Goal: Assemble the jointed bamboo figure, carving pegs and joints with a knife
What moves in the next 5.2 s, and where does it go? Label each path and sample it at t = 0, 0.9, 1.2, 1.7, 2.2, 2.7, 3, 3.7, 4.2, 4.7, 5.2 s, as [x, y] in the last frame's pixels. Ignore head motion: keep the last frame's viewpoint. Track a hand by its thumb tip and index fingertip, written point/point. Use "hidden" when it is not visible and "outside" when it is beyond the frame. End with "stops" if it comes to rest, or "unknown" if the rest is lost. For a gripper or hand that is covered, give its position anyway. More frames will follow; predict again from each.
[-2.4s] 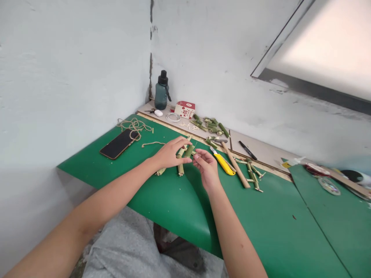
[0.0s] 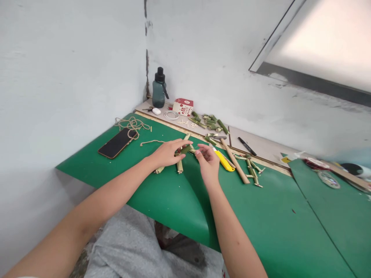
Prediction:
short green bamboo tube: [187, 149] [186, 150] [186, 150] [186, 147] [186, 148] [183, 152] [183, 154] [185, 158] stops
yellow utility knife: [224, 160] [224, 160] [224, 160] [224, 160] [224, 160] [218, 154] [217, 154] [219, 153] [218, 158] [213, 157] [211, 158]
left hand: [184, 155]/[192, 144] [182, 156]/[191, 145] [182, 155]/[190, 145] [182, 151]/[187, 143] [182, 150]/[184, 145] [185, 153]/[185, 151] [185, 155]/[186, 153] [185, 161]/[189, 155] stops
right hand: [196, 150]/[197, 146] [194, 151]/[195, 151] [194, 151]/[195, 152] [190, 154]/[191, 155] [192, 153]/[193, 154] [214, 154]/[216, 148] [214, 156]/[216, 148] [217, 154]/[220, 145] [217, 148]/[216, 144] [213, 146]/[212, 147] [210, 147]/[210, 148]

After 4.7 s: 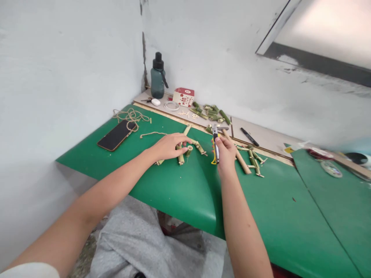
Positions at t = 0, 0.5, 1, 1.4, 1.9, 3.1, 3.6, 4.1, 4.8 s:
yellow utility knife: [216, 147] [212, 147] [209, 142] [209, 140] [213, 139] [212, 151] [200, 153] [196, 153] [195, 155]
left hand: [186, 148]/[191, 145] [186, 147]/[190, 147] [186, 150]/[188, 150] [187, 151]/[188, 151] [189, 151]/[189, 151] [189, 149]/[190, 149] [194, 148]/[190, 150] [192, 151]/[191, 152] [192, 152]/[189, 155]
right hand: [215, 136]/[214, 138] [212, 137]/[212, 139] [208, 140]/[207, 138] [206, 141]/[205, 139] [209, 141]/[208, 139] [206, 153]/[203, 152] [198, 156]/[196, 155] stops

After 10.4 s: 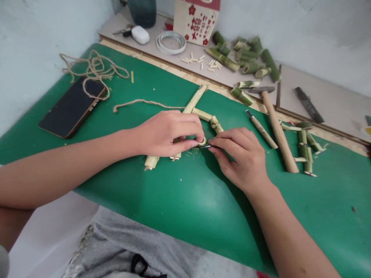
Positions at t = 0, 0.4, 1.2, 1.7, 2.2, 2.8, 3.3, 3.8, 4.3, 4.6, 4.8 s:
short green bamboo tube: [200, 144] [201, 145] [200, 144] [201, 144] [200, 144] [200, 143] [199, 142] [199, 141] [193, 133] [193, 134] [195, 132]
yellow utility knife: [209, 146] [209, 146] [207, 146] [208, 146] [206, 151] [214, 143] [210, 145] [206, 150] [206, 147] [211, 146] [220, 149]
left hand: [194, 142]/[198, 144] [195, 142]/[199, 145] [195, 142]/[199, 144] [195, 142]/[199, 144] [195, 142]/[199, 144] [195, 140]/[199, 142] [191, 137]/[199, 142] [192, 136]/[199, 141] [190, 129]/[196, 132] stops

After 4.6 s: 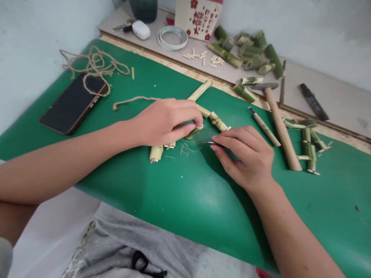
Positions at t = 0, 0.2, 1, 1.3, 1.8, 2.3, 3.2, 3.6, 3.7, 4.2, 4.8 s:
short green bamboo tube: [195, 131] [197, 129] [198, 131] [193, 124] [192, 123] [192, 123] [193, 123] [190, 123] [191, 125] [189, 123] [193, 123]
yellow utility knife: [213, 143] [223, 146] [211, 141] [201, 151] [186, 157] [219, 147] [246, 167] stops
jointed bamboo figure: [184, 118] [184, 118] [183, 119] [183, 114] [179, 112] [179, 115] stops
left hand: [192, 125]/[198, 129] [193, 124]/[199, 128] [193, 126]/[199, 128] [189, 118]/[194, 120] [189, 116]/[195, 119] stops
right hand: [214, 145]/[210, 143] [218, 146]/[214, 146] [212, 144]/[208, 141] [206, 151]/[201, 149] [191, 158]/[189, 156] [219, 151]/[220, 147] unknown

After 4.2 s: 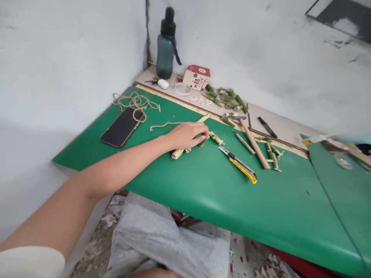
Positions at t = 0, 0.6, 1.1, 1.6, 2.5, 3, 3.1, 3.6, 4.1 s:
yellow utility knife: [239, 165] [239, 165] [239, 165] [239, 165] [237, 159] [247, 135] [246, 135] [233, 143] [234, 142]
jointed bamboo figure: [194, 134] [194, 135] [194, 136] [197, 135] [198, 134] [199, 132] [200, 133] [199, 132] [200, 130]
left hand: [204, 137]/[207, 138] [204, 137]/[208, 138] [204, 138]/[208, 138] [205, 138]/[207, 139] [207, 141]/[207, 140] [209, 137]/[207, 138] [209, 136]/[208, 138] [210, 140]/[208, 141] [206, 144]/[209, 142]
right hand: [118, 257]/[112, 231] [239, 207]/[247, 191] [173, 211]/[183, 188] unknown

